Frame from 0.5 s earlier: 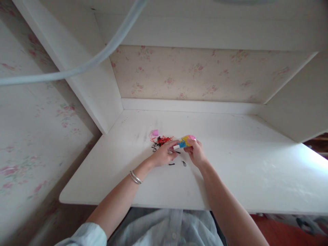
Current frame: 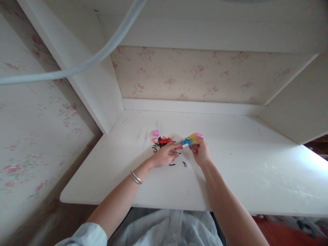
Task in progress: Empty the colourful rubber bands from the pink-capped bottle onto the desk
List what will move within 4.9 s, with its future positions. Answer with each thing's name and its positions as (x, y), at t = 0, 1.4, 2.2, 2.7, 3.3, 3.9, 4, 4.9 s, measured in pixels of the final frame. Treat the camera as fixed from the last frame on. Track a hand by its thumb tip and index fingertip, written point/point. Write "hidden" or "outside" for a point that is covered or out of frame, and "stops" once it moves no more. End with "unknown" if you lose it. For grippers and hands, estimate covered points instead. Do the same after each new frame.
clear plastic bottle: (191, 141) (182, 143) (185, 140) (186, 141) (185, 140) (187, 138) (186, 138) (182, 144)
bunch of colourful rubber bands: (163, 143) (163, 143) (170, 146) (172, 147) (172, 147) (171, 147) (171, 147) (165, 142)
left hand: (180, 154)/(184, 145) (179, 151)/(181, 146) (175, 147)/(174, 145) (175, 148)/(177, 148) (173, 143)/(174, 146) (167, 142)/(170, 141) (167, 142)/(171, 141) (176, 155)/(181, 143)
right hand: (195, 136)/(197, 143) (186, 140)/(188, 145) (189, 137)/(190, 142) (191, 136)/(191, 142) (191, 136)/(191, 141) (193, 134)/(192, 140) (192, 135)/(192, 140) (186, 139)/(188, 144)

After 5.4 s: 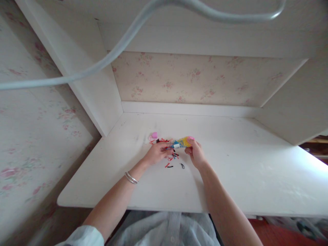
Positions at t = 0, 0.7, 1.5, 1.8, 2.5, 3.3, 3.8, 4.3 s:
left hand: (174, 152)/(176, 144) (174, 153)/(172, 138) (175, 157)/(177, 143) (174, 152)/(176, 143) (173, 148)/(169, 147) (167, 144)/(168, 142) (172, 152)/(178, 142) (175, 152)/(179, 144)
right hand: (188, 139)/(188, 144) (187, 140)/(187, 144) (183, 143)/(184, 147) (187, 141)/(187, 145) (181, 141)/(180, 140) (185, 139)/(183, 139) (182, 141)/(183, 146) (183, 141)/(184, 143)

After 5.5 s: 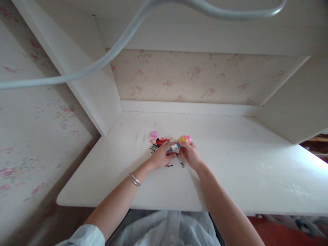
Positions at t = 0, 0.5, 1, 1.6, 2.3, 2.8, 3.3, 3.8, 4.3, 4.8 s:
clear plastic bottle: (180, 143) (185, 141) (186, 140) (180, 143) (186, 142) (187, 140) (181, 144) (185, 142) (187, 141) (180, 144)
bunch of colourful rubber bands: (163, 144) (170, 149) (170, 149) (163, 144) (168, 147) (170, 149) (163, 144) (169, 149) (171, 150) (163, 145)
left hand: (175, 155)/(178, 142) (175, 150)/(176, 147) (164, 148)/(170, 145) (173, 156)/(179, 141) (175, 151)/(178, 148) (167, 150)/(174, 142) (174, 157)/(180, 142) (175, 151)/(178, 145) (165, 148)/(171, 142) (168, 154)/(179, 141)
right hand: (179, 141)/(180, 145) (186, 138)/(186, 140) (186, 137)/(187, 139) (179, 142)/(181, 147) (187, 138)/(187, 140) (187, 137)/(188, 139) (180, 143)/(181, 145) (185, 139)/(185, 141) (187, 139)/(185, 139) (180, 142)/(181, 146)

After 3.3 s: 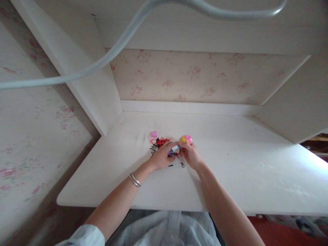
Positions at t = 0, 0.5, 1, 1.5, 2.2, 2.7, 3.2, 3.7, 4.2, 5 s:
clear plastic bottle: (181, 144) (185, 142) (187, 141) (180, 144) (185, 142) (191, 140) (191, 141) (182, 144) (188, 136) (182, 133)
bunch of colourful rubber bands: (163, 144) (169, 149) (171, 150) (163, 145) (170, 150) (170, 149) (171, 150) (168, 150) stops
left hand: (174, 157)/(180, 142) (175, 151)/(178, 145) (165, 148)/(170, 142) (168, 154)/(179, 141) (174, 151)/(177, 146) (165, 147)/(169, 142) (169, 149)/(176, 145) (176, 156)/(182, 143) unknown
right hand: (179, 143)/(181, 145) (185, 139)/(184, 141) (186, 139)/(185, 139) (180, 142)/(181, 146) (185, 139)/(184, 141) (188, 139)/(196, 133) (192, 135)/(193, 137) (179, 142)/(181, 138) (191, 135)/(190, 130) (180, 136)/(186, 127)

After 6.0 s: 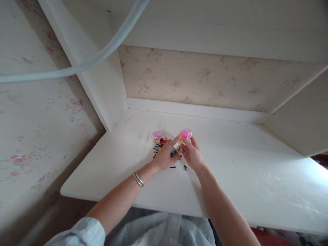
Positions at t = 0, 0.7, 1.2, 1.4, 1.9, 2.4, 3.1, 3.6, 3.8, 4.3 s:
clear plastic bottle: (182, 139) (184, 140) (189, 138) (191, 137) (184, 141) (190, 136) (186, 139) (188, 137) (189, 137) (182, 141)
left hand: (179, 155)/(180, 137) (180, 154)/(183, 140) (178, 153)/(182, 142) (177, 153)/(182, 141) (177, 151)/(183, 141) (177, 153)/(181, 141) (179, 153)/(183, 142) (178, 147)/(178, 145) (178, 149)/(177, 143) (181, 150)/(182, 142)
right hand: (186, 139)/(185, 136) (187, 140)/(185, 138) (193, 137)/(190, 138) (195, 136)/(192, 136) (187, 140)/(184, 141) (194, 137)/(191, 137) (190, 138)/(187, 140) (192, 137)/(190, 138) (192, 137)/(190, 138) (185, 141)/(183, 143)

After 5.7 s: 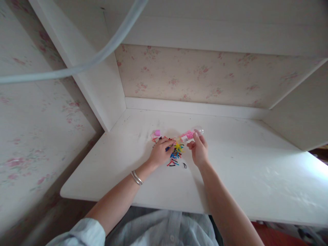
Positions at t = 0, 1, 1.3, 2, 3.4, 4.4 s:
clear plastic bottle: (191, 135) (185, 137) (185, 136) (184, 137) (188, 136) (186, 137)
right hand: (195, 134)/(194, 130) (189, 136)/(186, 135) (188, 136)/(186, 134) (187, 137)/(185, 137) (186, 139)/(192, 130) (189, 136)/(186, 134)

